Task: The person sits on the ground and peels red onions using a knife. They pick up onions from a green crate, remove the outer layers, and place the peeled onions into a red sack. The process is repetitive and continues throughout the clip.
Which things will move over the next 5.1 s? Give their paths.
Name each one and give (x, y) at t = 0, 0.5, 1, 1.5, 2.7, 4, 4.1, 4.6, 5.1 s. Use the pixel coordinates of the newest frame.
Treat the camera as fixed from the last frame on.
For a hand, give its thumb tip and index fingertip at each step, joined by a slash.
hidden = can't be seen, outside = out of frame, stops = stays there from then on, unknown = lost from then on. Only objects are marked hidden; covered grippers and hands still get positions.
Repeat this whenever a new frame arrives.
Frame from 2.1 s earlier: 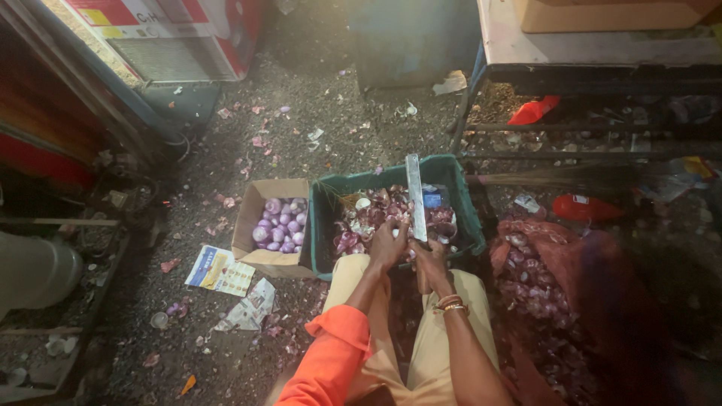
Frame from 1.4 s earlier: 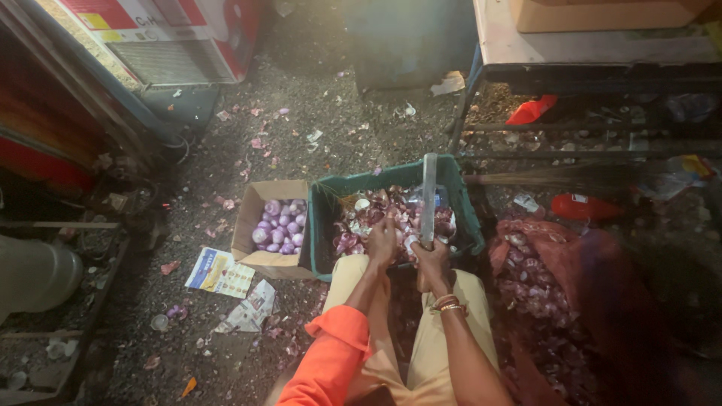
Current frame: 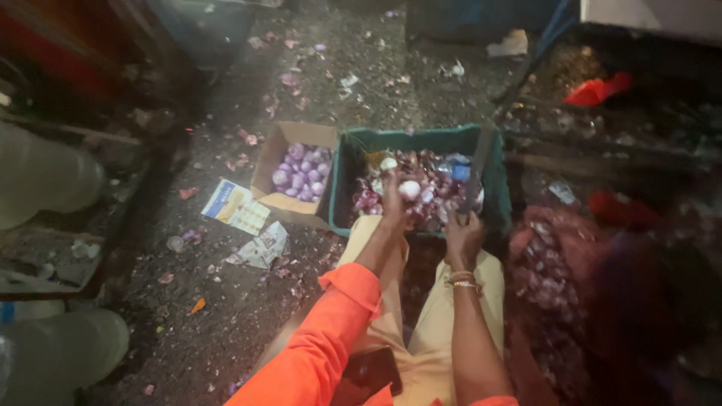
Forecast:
long knife: (476, 178) (464, 176) (455, 186) (461, 184) (536, 191) hidden hidden (592, 327) (590, 334)
pale peeled onion: (410, 189) (334, 167) (273, 190) stops
left hand: (390, 172)/(408, 176) (330, 178)/(361, 174) (404, 169)/(412, 163) (418, 177)/(419, 170) (421, 184)/(423, 176) (441, 204)/(442, 196) stops
right hand: (451, 208)/(452, 214) (443, 213)/(444, 215) (433, 217)/(443, 213) (438, 212)/(440, 213) (502, 212)/(499, 216) (549, 265)/(557, 273) (551, 268)/(559, 276) (559, 269)/(568, 274) (564, 264)/(573, 267)

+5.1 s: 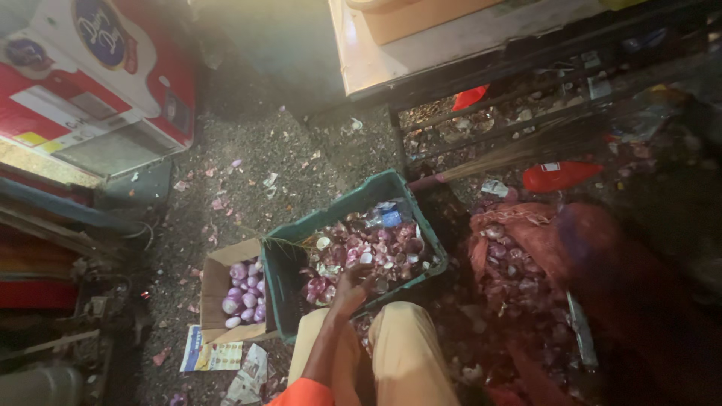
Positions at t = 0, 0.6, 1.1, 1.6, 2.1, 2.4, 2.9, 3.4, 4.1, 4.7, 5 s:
long knife: (581, 333) (570, 338) (568, 316) (526, 273) (376, 222) (383, 233) (386, 228) (384, 234) (394, 234) (398, 239) (385, 241)
left hand: (374, 275)/(374, 266) (377, 277)/(376, 268) (376, 278)/(376, 270) (375, 277)/(373, 269) (354, 261)/(371, 267) (365, 259)/(373, 279) (361, 265)/(370, 272) stops
right hand: (521, 271)/(532, 269) (527, 251)/(536, 246) (538, 229)/(546, 221) (506, 265)/(514, 251) (367, 274)/(370, 268) (367, 278)/(372, 278) (364, 278)/(371, 270) (361, 282)/(365, 268) (367, 277)/(371, 269) (367, 276)/(369, 267) (363, 277)/(365, 272)

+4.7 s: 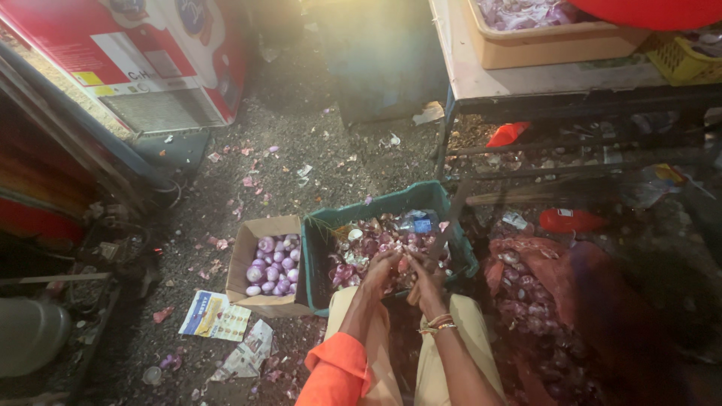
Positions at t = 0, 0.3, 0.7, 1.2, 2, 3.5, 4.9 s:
long knife: (444, 231) (431, 231) (430, 229) (436, 230) (436, 226) (401, 229) (421, 232)
red onion with skin: (403, 264) (399, 260) (398, 260) (402, 256) (404, 260) (378, 241) (400, 253)
left hand: (398, 254)/(402, 254) (396, 252)/(400, 252) (399, 251)/(402, 245) (401, 256)/(404, 247) (404, 255)/(406, 247) (365, 234)/(375, 228) (400, 249)/(402, 244)
right hand: (410, 259)/(411, 253) (406, 260)/(406, 256) (404, 262)/(407, 256) (408, 259)/(410, 258) (408, 258)/(406, 261) (399, 267)/(404, 274) (412, 260)/(410, 263)

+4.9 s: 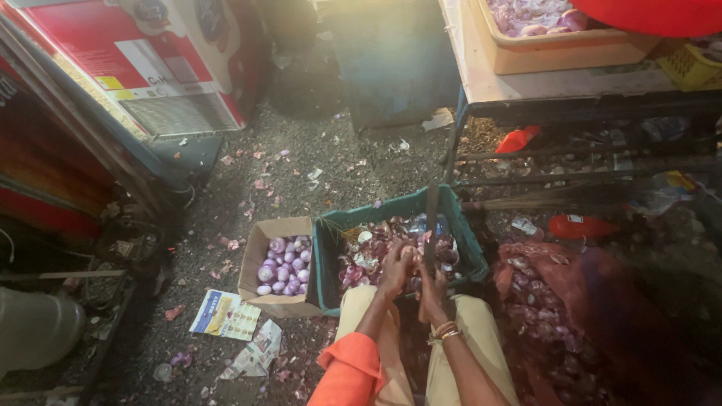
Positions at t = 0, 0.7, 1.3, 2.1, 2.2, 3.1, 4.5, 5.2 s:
long knife: (431, 235) (431, 241) (450, 236) (422, 230) (417, 231) (404, 235) (410, 241) (424, 244)
red onion with skin: (410, 255) (407, 267) (422, 260) (386, 245) stops
left hand: (409, 251)/(412, 246) (381, 243)/(384, 242) (420, 255)/(426, 258) (379, 233)/(386, 239) (380, 235)/(387, 239) (388, 235)/(393, 236) (389, 239)/(387, 235) (381, 239)/(387, 245)
right hand: (422, 261)/(420, 265) (415, 261)/(417, 261) (430, 255)/(429, 255) (418, 270)/(419, 263) (413, 269)/(413, 264) (407, 270)/(406, 276) (426, 255)/(412, 278) (425, 260)/(419, 271)

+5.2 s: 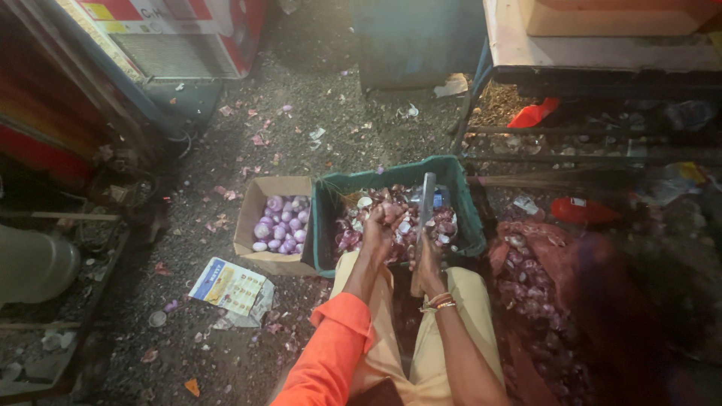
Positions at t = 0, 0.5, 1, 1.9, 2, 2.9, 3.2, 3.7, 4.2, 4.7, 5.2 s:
long knife: (425, 214) (426, 207) (400, 203) (400, 206) (400, 206) (410, 205) (400, 207) (396, 203) (404, 209) (410, 203) (400, 201)
red onion with skin: (390, 212) (389, 209) (387, 209) (389, 209) (390, 209) (406, 218) (396, 221) (391, 231) (389, 220) (389, 214) (388, 210)
left hand: (382, 206)/(387, 212) (382, 205)/(385, 198) (378, 204)/(384, 195) (383, 204)/(390, 197) (386, 205)/(391, 197) (405, 211)/(409, 210) (394, 209)/(399, 209) (416, 227)/(413, 225) (384, 210)/(386, 204) (376, 206)/(384, 197) (387, 203)/(386, 190)
right hand: (424, 231)/(417, 241) (409, 242)/(433, 234) (399, 240)/(400, 252) (399, 243)/(400, 252) (400, 242)/(400, 253) (407, 239)/(404, 246) (401, 241)/(400, 251) (402, 240)/(400, 246) (422, 228)/(407, 253) (404, 239)/(414, 239) (405, 240)/(408, 244)

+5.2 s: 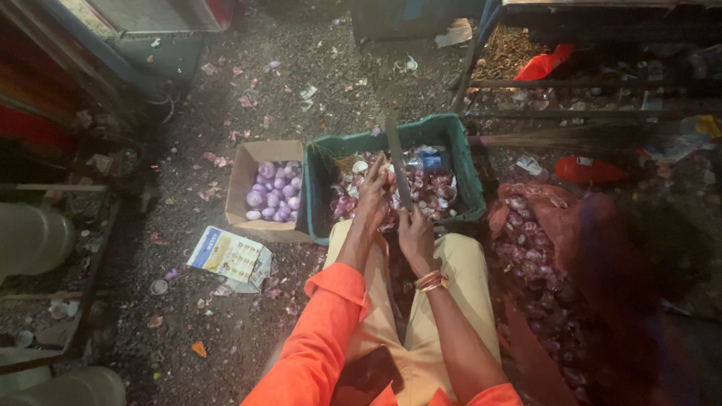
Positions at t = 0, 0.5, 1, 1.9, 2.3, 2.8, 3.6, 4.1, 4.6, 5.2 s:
long knife: (398, 167) (405, 170) (405, 167) (416, 163) (422, 162) (414, 160) (442, 154) (447, 152) (457, 154) (437, 155)
red onion with skin: (386, 176) (392, 176) (395, 184) (404, 179) (406, 180) (404, 180) (411, 183) (413, 186) (414, 189) (409, 191)
left hand: (384, 169)/(383, 154) (394, 175)/(391, 163) (396, 177)/(401, 177) (406, 188)/(401, 167) (408, 189)/(403, 169) (411, 189)/(405, 170) (411, 193)/(409, 173) (409, 186)/(413, 171) (414, 191)/(415, 176) (414, 197)/(412, 174)
right hand: (403, 209)/(406, 212) (403, 210)/(407, 212) (406, 208)/(402, 213) (417, 202)/(421, 206) (422, 202)/(426, 203) (419, 201)/(423, 200) (428, 193)/(428, 203) (429, 195)/(429, 207) (431, 197)/(436, 205) (422, 195)/(424, 205)

